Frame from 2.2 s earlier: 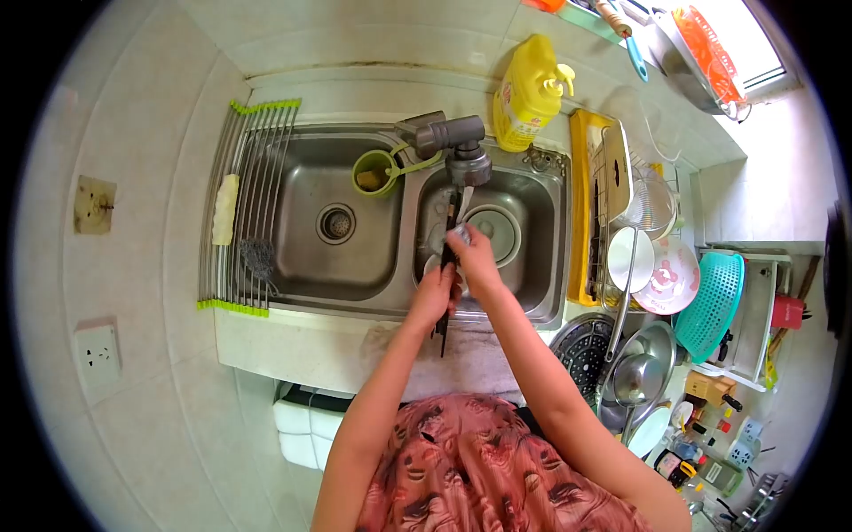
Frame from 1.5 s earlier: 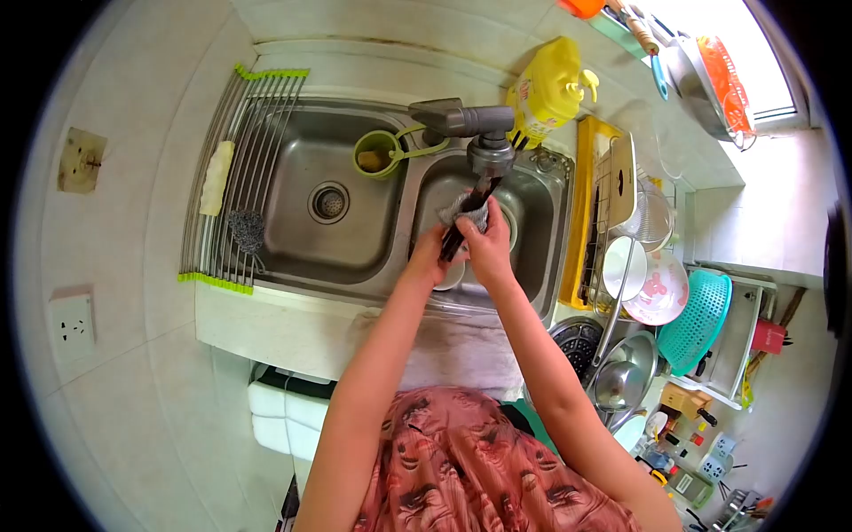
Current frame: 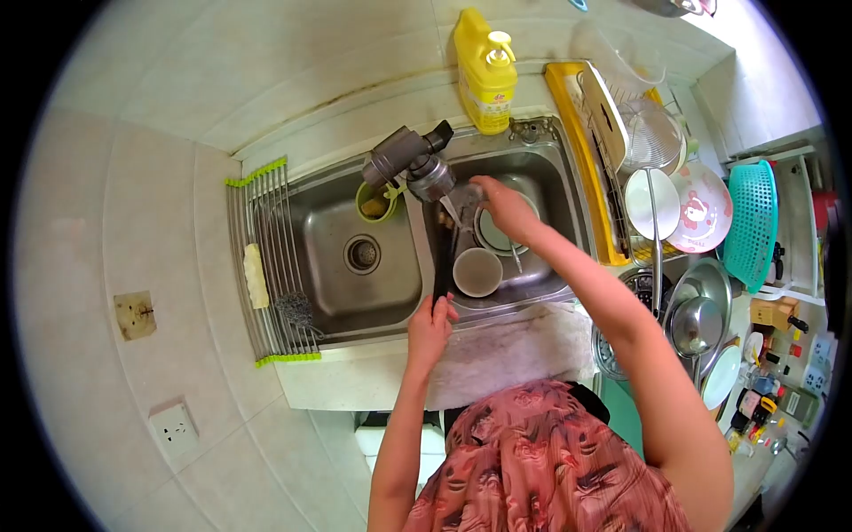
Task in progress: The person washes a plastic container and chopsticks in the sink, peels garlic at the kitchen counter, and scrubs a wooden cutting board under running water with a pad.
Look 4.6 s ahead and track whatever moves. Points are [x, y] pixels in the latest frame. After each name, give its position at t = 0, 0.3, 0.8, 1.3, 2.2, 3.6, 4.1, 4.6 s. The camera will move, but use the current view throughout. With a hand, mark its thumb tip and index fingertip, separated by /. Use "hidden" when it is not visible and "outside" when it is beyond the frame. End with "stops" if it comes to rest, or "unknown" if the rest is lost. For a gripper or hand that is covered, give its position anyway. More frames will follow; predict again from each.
gray dishcloth: [466, 198] [462, 251] [477, 220] [465, 219] [464, 219] [466, 217] [481, 228] [480, 237]
left hand: [444, 297]/[452, 300] [463, 280]/[472, 284] [459, 290]/[462, 295] [454, 284]/[471, 290] [451, 295]/[477, 305] [439, 295]/[452, 300] [442, 294]/[452, 295] [441, 304]/[448, 305]
right hand: [478, 205]/[474, 188] [464, 248]/[458, 246] [466, 220]/[466, 217] [455, 219]/[454, 215] [456, 209]/[447, 211] [464, 240]/[452, 234] [476, 226]/[472, 221] [472, 221]/[474, 226]

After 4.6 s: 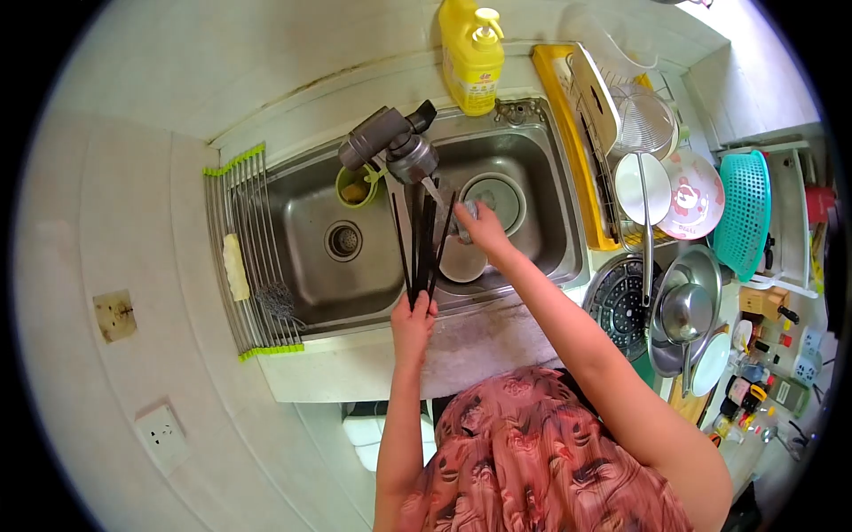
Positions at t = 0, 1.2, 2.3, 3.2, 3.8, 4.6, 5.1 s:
bundle of black chopsticks: [423, 246] [414, 249] [492, 221] [418, 204] [435, 219] [442, 200] [454, 194]
gray dishcloth: [465, 221] [415, 300] [416, 291] stops
left hand: [425, 291]/[431, 292] [376, 295]/[394, 287] [409, 176]/[430, 184] [389, 197]/[402, 176] [399, 256]/[411, 250] [378, 235]/[394, 229] [402, 205]/[403, 205]
right hand: [456, 205]/[458, 210] [450, 145]/[431, 166] [526, 243]/[519, 230] [422, 186]/[424, 206] [447, 170]/[438, 168] [441, 166]/[439, 184] [452, 170]/[446, 188]

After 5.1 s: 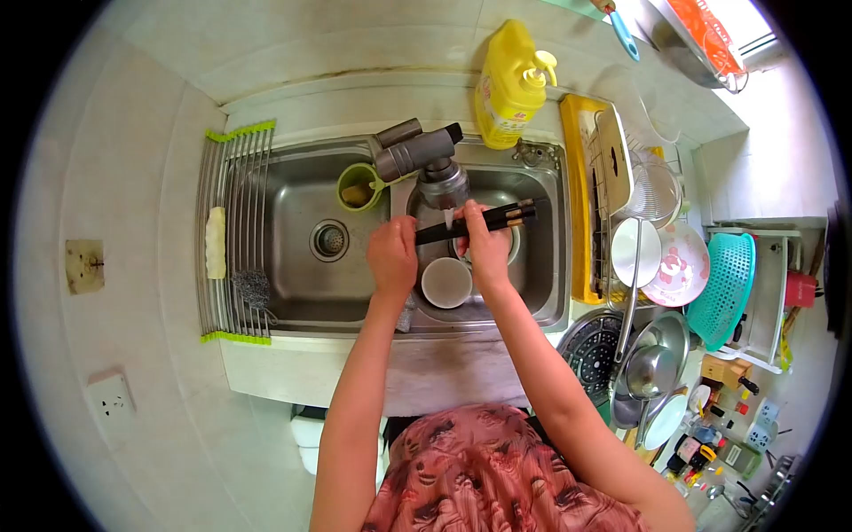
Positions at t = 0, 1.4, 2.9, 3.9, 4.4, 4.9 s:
bundle of black chopsticks: [466, 225] [440, 201] [561, 319] [530, 367] [544, 388] [591, 511]
left hand: [411, 223]/[411, 223] [461, 196]/[447, 213] [524, 337]/[513, 327] [475, 352]/[483, 326] [523, 397]/[554, 382] [578, 507]/[582, 499]
right hand: [471, 202]/[460, 217] [457, 107]/[451, 127] [550, 367]/[559, 362] [528, 376]/[531, 369] [561, 426]/[554, 423] [608, 526]/[603, 525]

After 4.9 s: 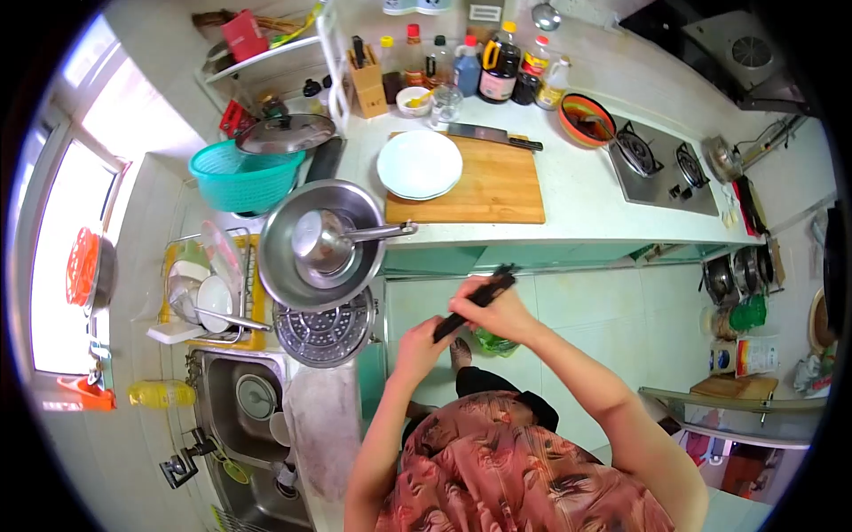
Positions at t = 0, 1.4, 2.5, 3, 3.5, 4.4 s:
bundle of black chopsticks: [475, 303] [555, 97] outside outside outside outside
left hand: [455, 333]/[446, 326] [518, 177]/[520, 165] outside outside outside [377, 169]/[378, 165]
right hand: [452, 308]/[461, 310] [536, 75]/[545, 83] outside outside outside [459, 166]/[457, 167]

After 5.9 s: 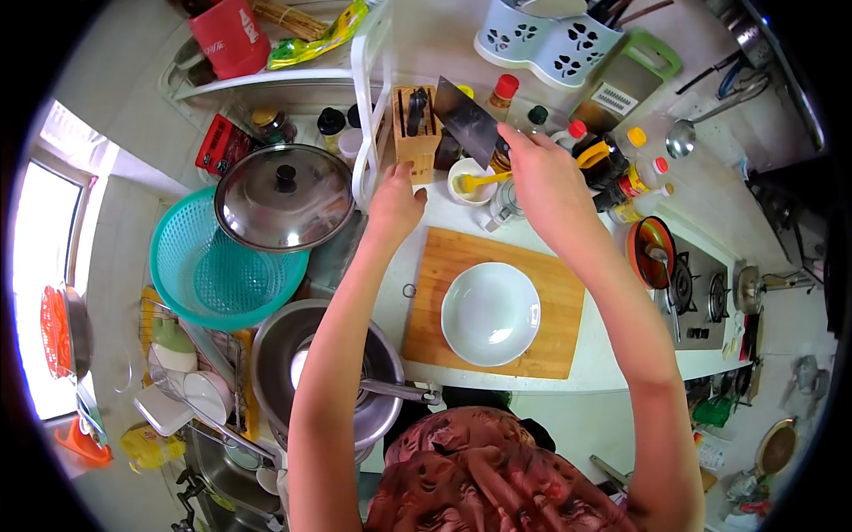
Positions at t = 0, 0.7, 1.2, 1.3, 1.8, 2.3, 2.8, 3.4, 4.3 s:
cleaver with black handle: [479, 133] [435, 95] stops
garlic clove: hidden hidden [396, 189] [399, 189] hidden hidden hidden [524, 282] hidden
left hand: [421, 193]/[409, 165] [389, 166]/[391, 142] [403, 196]/[393, 189] [407, 192]/[396, 188] [397, 196]/[392, 197] [400, 195]/[395, 195] [407, 207]/[400, 206] [515, 294]/[512, 289] [533, 390]/[535, 384]
right hand: [523, 170]/[504, 128] [448, 108]/[451, 83] [546, 291]/[542, 286] [551, 297]/[547, 290] [561, 282]/[557, 276] [432, 144]/[436, 124] [421, 137]/[434, 119] [530, 289]/[519, 285] [532, 428]/[531, 426]

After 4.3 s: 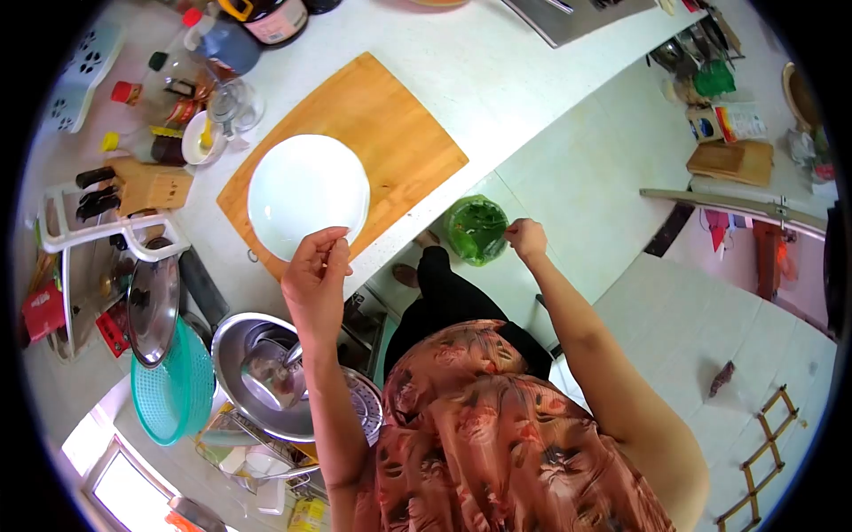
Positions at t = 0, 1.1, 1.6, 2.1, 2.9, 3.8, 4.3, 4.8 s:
white shallow bowl: [307, 197] [307, 197] [312, 203] [218, 265] [199, 344] [226, 237] stops
wooden cutting board: [346, 166] [340, 170] [331, 175] [348, 160] [358, 161] [387, 154] [386, 154] [406, 153]
left hand: [341, 245]/[343, 233] [246, 237]/[257, 239] [284, 243]/[277, 253] [213, 337]/[217, 333] [216, 392]/[217, 388] [248, 275]/[252, 278] [300, 250]/[290, 247] [334, 236]/[321, 239]
right hand: [512, 233]/[510, 230] [419, 121]/[418, 96] [381, 88]/[367, 64] [244, 162]/[240, 167] [260, 206]/[248, 214] [481, 87]/[467, 78] [486, 94]/[471, 82] [484, 80]/[470, 61]

